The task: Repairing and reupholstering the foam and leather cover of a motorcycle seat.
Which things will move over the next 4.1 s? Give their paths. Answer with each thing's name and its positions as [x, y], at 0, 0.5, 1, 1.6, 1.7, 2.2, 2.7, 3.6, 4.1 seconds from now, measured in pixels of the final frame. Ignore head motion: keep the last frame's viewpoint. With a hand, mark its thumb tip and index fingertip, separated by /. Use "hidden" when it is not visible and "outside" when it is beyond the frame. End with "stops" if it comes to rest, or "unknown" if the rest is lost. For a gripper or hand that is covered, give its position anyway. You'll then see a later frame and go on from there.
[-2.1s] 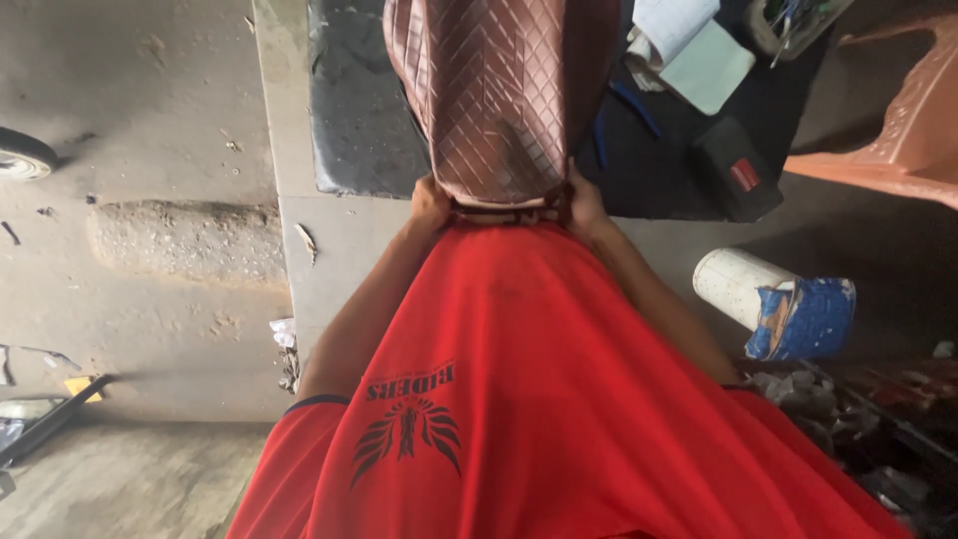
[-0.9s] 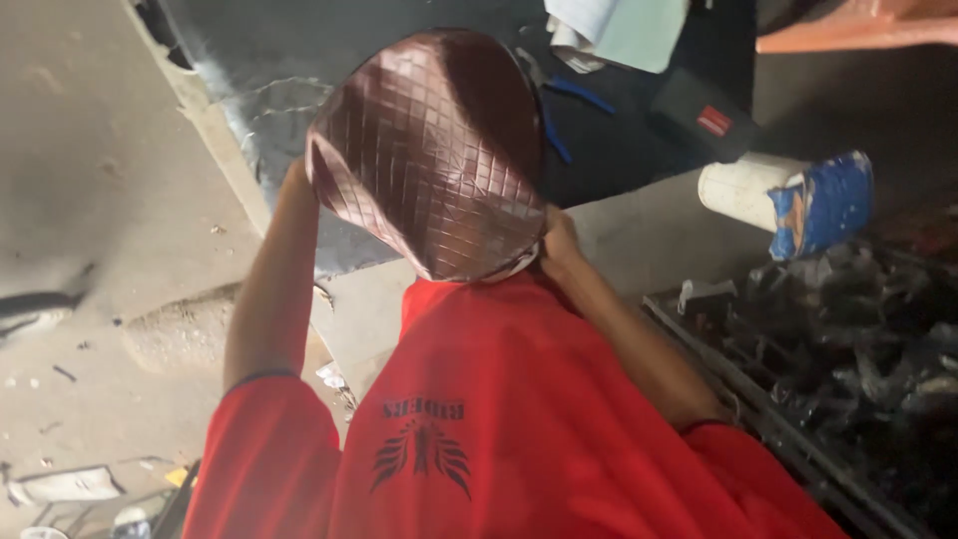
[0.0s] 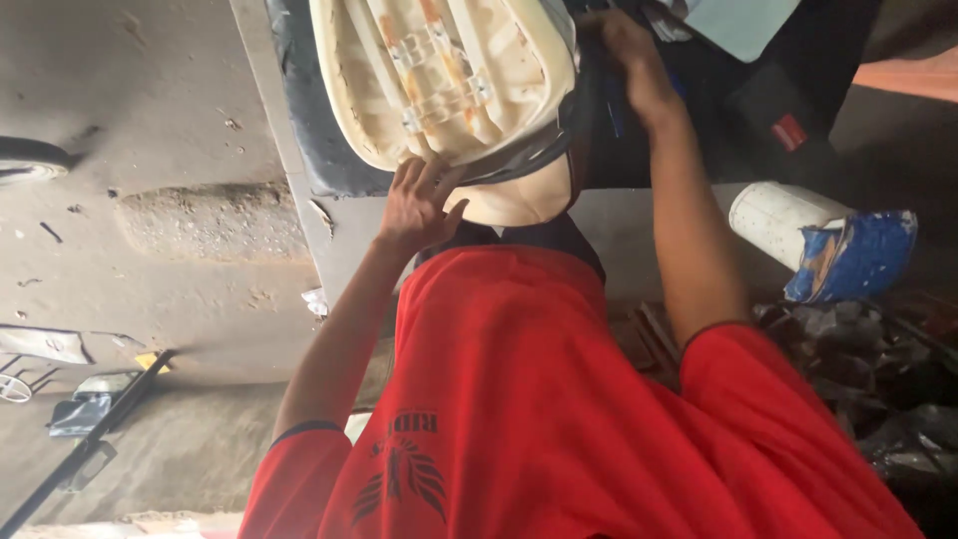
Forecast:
brown quilted leather seat cover: [524, 183] [504, 205] [488, 202] [492, 196] [492, 194] [487, 188] [485, 187] [496, 193] [513, 178]
left hand: [463, 201]/[463, 169] [386, 97]/[331, 80] [380, 107]/[367, 120] [387, 107]/[374, 126] [386, 107]/[374, 127] [383, 103]/[368, 123] [382, 98]/[370, 121] [387, 115]/[370, 127] [387, 119]/[369, 130]
right hand: [601, 26]/[578, 25] [515, 73]/[551, 46] [512, 21]/[540, 44] [525, 11]/[541, 41] [521, 11]/[538, 41] [500, 17]/[533, 34] [501, 17]/[532, 32] [509, 32]/[543, 46] [517, 33]/[548, 53]

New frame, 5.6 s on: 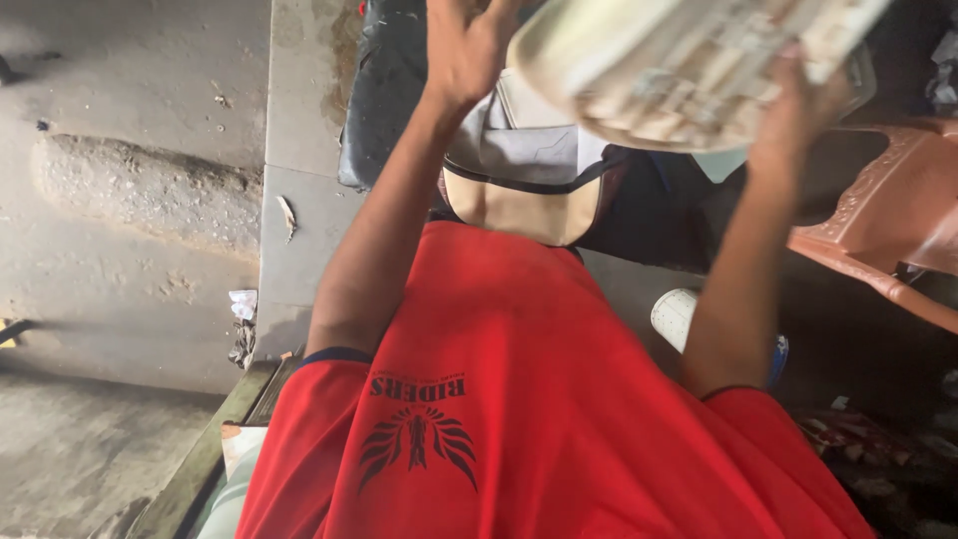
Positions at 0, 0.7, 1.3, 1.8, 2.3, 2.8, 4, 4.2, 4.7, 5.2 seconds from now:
brown quilted leather seat cover: [524, 172] [607, 80] [539, 87] [574, 46] [425, 155] [423, 46] [401, 107] [418, 105] [393, 116] [425, 179]
cream foam seat with plastic base: [696, 63] [867, 154] [848, 220] [534, 155] [528, 104] [503, 133] [533, 71] [572, 60] [528, 68] [507, 91]
right hand: [790, 52]/[809, 35] [879, 177]/[866, 160] [756, 174]/[742, 167] [602, 143]/[599, 145] [595, 92]/[603, 92] [580, 125]/[582, 124] [599, 90]/[591, 85] [609, 101]/[621, 75] [593, 95]/[616, 86] [577, 116]/[600, 108]

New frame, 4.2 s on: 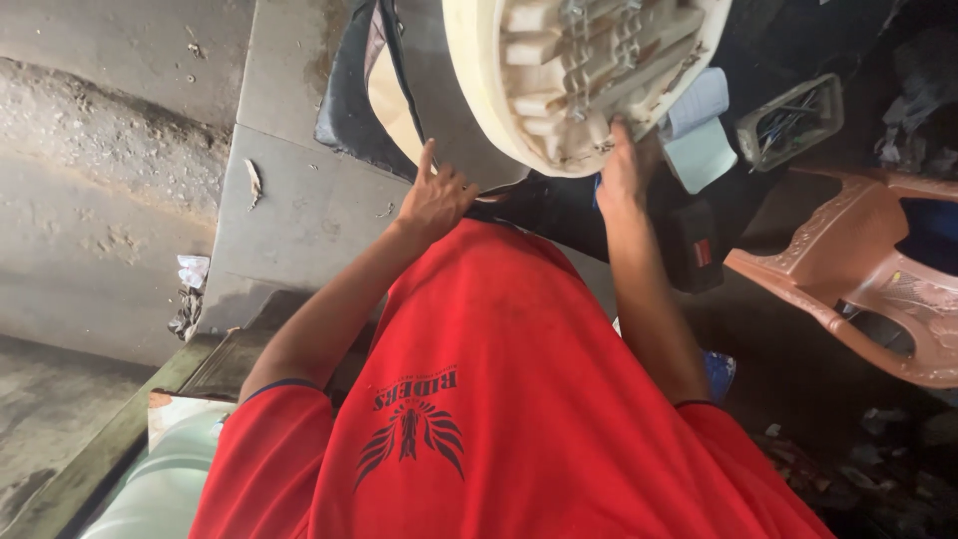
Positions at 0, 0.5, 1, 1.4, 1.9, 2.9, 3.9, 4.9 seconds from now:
brown quilted leather seat cover: [419, 97] [392, 105] [419, 175] [405, 180] [403, 122] [500, 149] [505, 185] [494, 194]
cream foam seat with plastic base: [584, 72] [539, 74] [516, 94] [494, 107] [504, 153] [534, 57] [504, 67] [512, 84]
left hand: [464, 195]/[467, 190] [443, 169]/[441, 161] [388, 162]/[390, 153] [377, 167]/[379, 150] [368, 194]/[372, 184] [404, 39]/[394, 41] [453, 207]/[465, 204] [446, 202]/[439, 197]
right hand: [617, 117]/[630, 94] [602, 109]/[625, 103] [584, 129]/[608, 124] [564, 148]/[588, 142] [565, 203]/[588, 187] [626, 20]/[646, 15] [590, 52]/[602, 42] [588, 84]/[607, 78]

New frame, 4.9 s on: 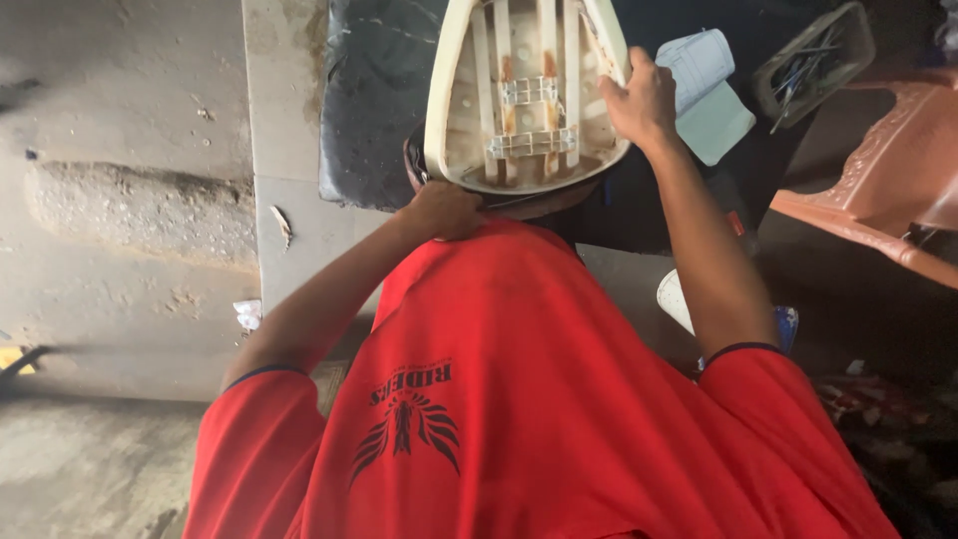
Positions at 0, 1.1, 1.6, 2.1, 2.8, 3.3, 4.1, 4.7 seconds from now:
brown quilted leather seat cover: [524, 202] [626, 212] [577, 136] [504, 146] [530, 115] [545, 82] [475, 152] [477, 112]
cream foam seat with plastic base: [524, 93] [543, 157] [600, 151] [619, 143] [641, 114] [580, 137] [550, 134] [557, 33]
left hand: [479, 219]/[471, 214] [562, 80]/[557, 51] [596, 151]/[593, 89] [606, 146]/[606, 94] [634, 134]/[635, 86] [579, 64]/[567, 105] [523, 90]/[534, 64] outside
right hand: [602, 77]/[621, 67] [637, 192]/[623, 191] [580, 171]/[582, 138] [540, 176]/[539, 152] [559, 127]/[556, 114] [568, 93]/[562, 84] [587, 159]/[581, 40] [607, 69]/outside

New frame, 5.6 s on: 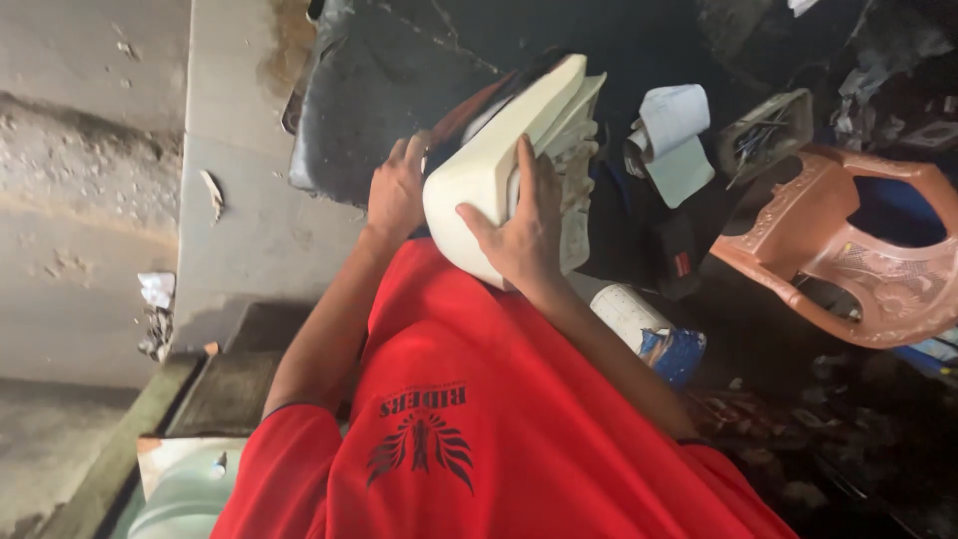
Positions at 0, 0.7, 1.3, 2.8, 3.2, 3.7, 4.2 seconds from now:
brown quilted leather seat cover: [467, 120] [503, 73] [467, 100] [482, 206] [481, 218] [487, 198] [469, 213]
cream foam seat with plastic base: [516, 172] [521, 182] [533, 151] [481, 121] [496, 132] [485, 107] [488, 121]
left hand: [442, 170]/[426, 134] [469, 85]/[464, 66] [439, 156]/[429, 137] [478, 155]/[478, 129] [475, 122]/[463, 107] [487, 114]/[469, 107] [509, 47]/[475, 61]
right hand: [460, 213]/[528, 140] [438, 226]/[473, 155] [470, 179]/[509, 141] [467, 69]/[482, 86] [499, 52]/[509, 86] [497, 81]/[490, 87] [503, 96]/[491, 108]

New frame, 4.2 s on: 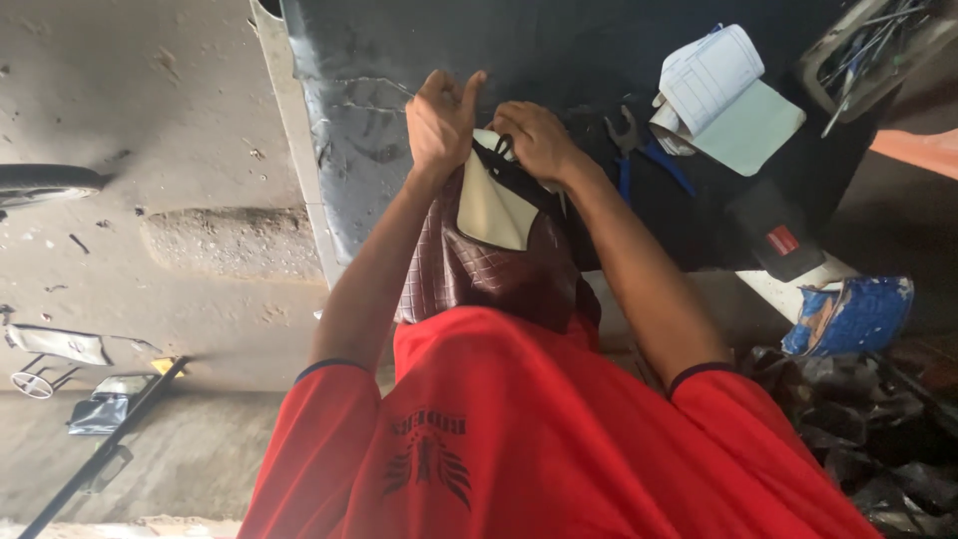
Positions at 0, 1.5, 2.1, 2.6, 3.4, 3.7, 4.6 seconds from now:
brown quilted leather seat cover: [491, 247] [481, 249] [476, 250] [493, 253] [511, 244] [520, 243] [504, 245]
cream foam seat with plastic base: [494, 147] [530, 173] [529, 171] [513, 156] [500, 142] [495, 140] [550, 154]
left hand: [483, 73]/[456, 99] [499, 108]/[467, 128] [500, 106]/[470, 124] [504, 122]/[479, 138] [498, 172]/[465, 140] [495, 155]/[487, 147] [498, 134]/[480, 134]
right hand: [499, 118]/[497, 130] [519, 207]/[546, 198] [514, 196]/[536, 197] [542, 144]/[544, 171] [544, 122]/[554, 152] [542, 121]/[553, 151] [540, 148]/[563, 162]

